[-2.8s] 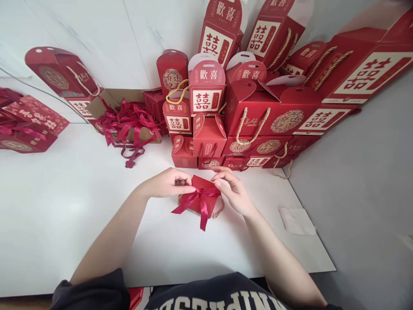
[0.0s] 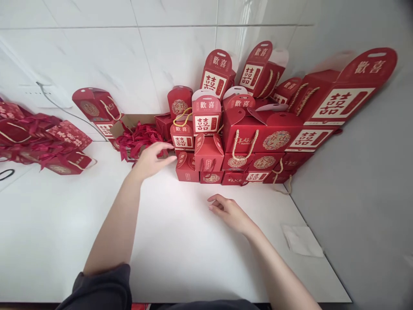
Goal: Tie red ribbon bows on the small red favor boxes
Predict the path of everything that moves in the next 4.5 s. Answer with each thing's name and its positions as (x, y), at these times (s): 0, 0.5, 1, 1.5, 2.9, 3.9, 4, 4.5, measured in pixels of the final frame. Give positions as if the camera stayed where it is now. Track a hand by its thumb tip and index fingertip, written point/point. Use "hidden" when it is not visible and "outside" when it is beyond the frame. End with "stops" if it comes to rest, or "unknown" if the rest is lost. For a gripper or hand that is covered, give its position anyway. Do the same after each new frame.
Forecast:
small red favor box with red cord handles: (209, 153) (210, 152) (205, 195) (209, 193) (209, 196) (207, 201) stops
left hand: (174, 157)/(174, 147) (198, 142)/(194, 148) (197, 176)/(191, 182) (211, 196)/(205, 164) (206, 191)/(202, 172) (141, 152)/(142, 152) (141, 153)/(140, 153) (157, 156)/(151, 147)
right hand: (211, 206)/(208, 205) (212, 203)/(209, 202) (231, 188)/(225, 189) (210, 218)/(207, 219) (210, 208)/(210, 195) (219, 201)/(215, 194) (218, 202)/(214, 195) (222, 198)/(217, 193)

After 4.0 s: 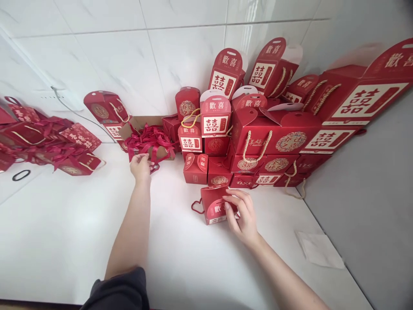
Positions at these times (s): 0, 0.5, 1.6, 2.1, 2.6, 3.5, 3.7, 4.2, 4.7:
red satin ribbon: (150, 159) (157, 160) (243, 190) (289, 216) (229, 256) (234, 256) (232, 259) (228, 253) (225, 249)
left hand: (149, 154)/(148, 154) (165, 157)/(159, 148) (234, 219)/(231, 226) (217, 269)/(213, 276) (219, 210)/(239, 210) (213, 196)/(218, 199) (216, 197)/(219, 199) (226, 191)/(224, 200) (217, 188)/(221, 182)
right hand: (229, 205)/(225, 198) (232, 202)/(228, 196) (258, 157)/(238, 166) (366, 162)/(327, 167) unknown

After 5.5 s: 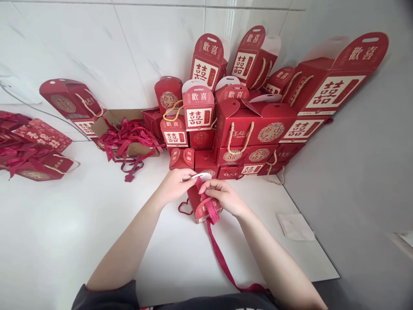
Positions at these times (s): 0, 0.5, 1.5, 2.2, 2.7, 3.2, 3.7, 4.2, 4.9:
small red favor box with red cord handles: (204, 201) (203, 202) (205, 199) (198, 195) (196, 200) (192, 204) (192, 204) (192, 204) (198, 208)
red satin ribbon: (213, 239) (212, 235) (208, 197) (201, 182) (193, 188) (192, 190) (194, 176) (197, 178) (208, 171)
left hand: (199, 179)/(201, 183) (198, 182)/(199, 189) (154, 147)/(154, 152) (132, 152)/(132, 155) (117, 153)/(115, 162) (180, 170)/(178, 159) (196, 165)/(190, 161) (189, 182)/(195, 158) (195, 211)/(205, 182)
right hand: (205, 191)/(202, 195) (203, 187)/(199, 189) (232, 213)/(226, 214) (266, 169)/(267, 166) (244, 157)/(250, 147) (220, 153)/(227, 137) (200, 161)/(205, 155) (206, 161)/(212, 154) (214, 143)/(223, 134)

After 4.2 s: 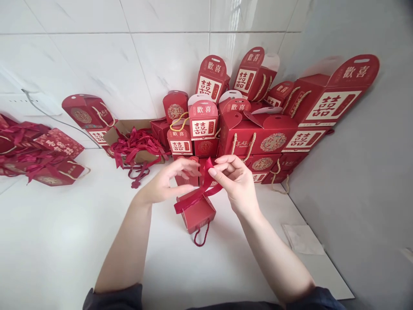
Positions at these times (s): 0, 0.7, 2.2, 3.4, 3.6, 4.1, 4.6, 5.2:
small red favor box with red cord handles: (197, 212) (203, 216) (214, 220) (213, 222) (214, 222) (214, 221) (213, 220) (210, 227)
red satin ribbon: (203, 186) (214, 180) (211, 184) (209, 199) (209, 199) (211, 203) (225, 210) (194, 229)
left hand: (195, 189)/(201, 167) (200, 219)/(210, 189) (215, 217)/(216, 213) (218, 219)/(216, 218) (218, 220)/(214, 220) (218, 220)/(217, 218) (217, 211)/(216, 217) (216, 219)/(209, 221)
right hand: (211, 170)/(217, 164) (219, 154)/(228, 146) (214, 157)/(223, 132) (220, 212)/(215, 208) (217, 209)/(215, 207) (221, 190)/(223, 200) (228, 221)/(227, 227) (198, 225)/(198, 225)

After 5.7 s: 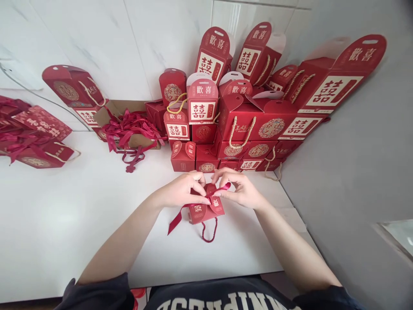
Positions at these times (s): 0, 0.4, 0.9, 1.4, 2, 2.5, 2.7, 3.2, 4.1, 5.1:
small red favor box with red cord handles: (206, 205) (202, 213) (205, 210) (207, 205) (209, 203) (210, 202) (209, 202) (210, 202) (210, 203) (206, 204)
red satin ribbon: (206, 195) (188, 210) (216, 208) (216, 208) (213, 206) (208, 206) (209, 205) (219, 188) (217, 196) (206, 200)
left hand: (210, 203)/(208, 204) (205, 205)/(207, 204) (205, 197)/(206, 201) (204, 197)/(209, 199) (204, 196)/(210, 198) (205, 196)/(209, 196) (204, 195)/(210, 195) (204, 195)/(210, 196) (206, 200)/(212, 200) (198, 202)/(188, 204)
right hand: (216, 195)/(224, 194) (216, 220)/(212, 222) (216, 192)/(210, 192) (214, 193)/(210, 193) (220, 192)/(215, 187) (218, 192)/(214, 184) (218, 187)/(215, 186) (240, 182)/(235, 179) (219, 185)/(221, 198) (222, 196)/(219, 202)

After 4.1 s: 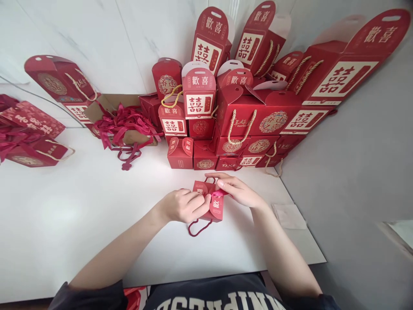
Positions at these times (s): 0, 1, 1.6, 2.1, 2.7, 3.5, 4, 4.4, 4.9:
small red favor box with red cord handles: (207, 202) (202, 203) (203, 205) (202, 207) (200, 207) (199, 209) (198, 207) stops
red satin ribbon: (214, 195) (202, 199) (201, 201) (201, 202) (203, 200) (196, 201) (197, 199) (197, 200) (198, 202)
left hand: (203, 200)/(209, 199) (195, 202)/(184, 203) (182, 209)/(181, 211) (181, 209)/(179, 210) (184, 210)/(182, 211) (200, 206)/(202, 200) (199, 200)/(199, 201) (181, 211)/(182, 207) (182, 206)/(176, 207)
right hand: (216, 184)/(218, 197) (219, 195)/(216, 201) (219, 197)/(225, 203) (220, 200)/(232, 206) (219, 196)/(225, 204) (204, 199)/(196, 198) (203, 192)/(203, 191) (217, 201)/(219, 205) (216, 203)/(224, 210)

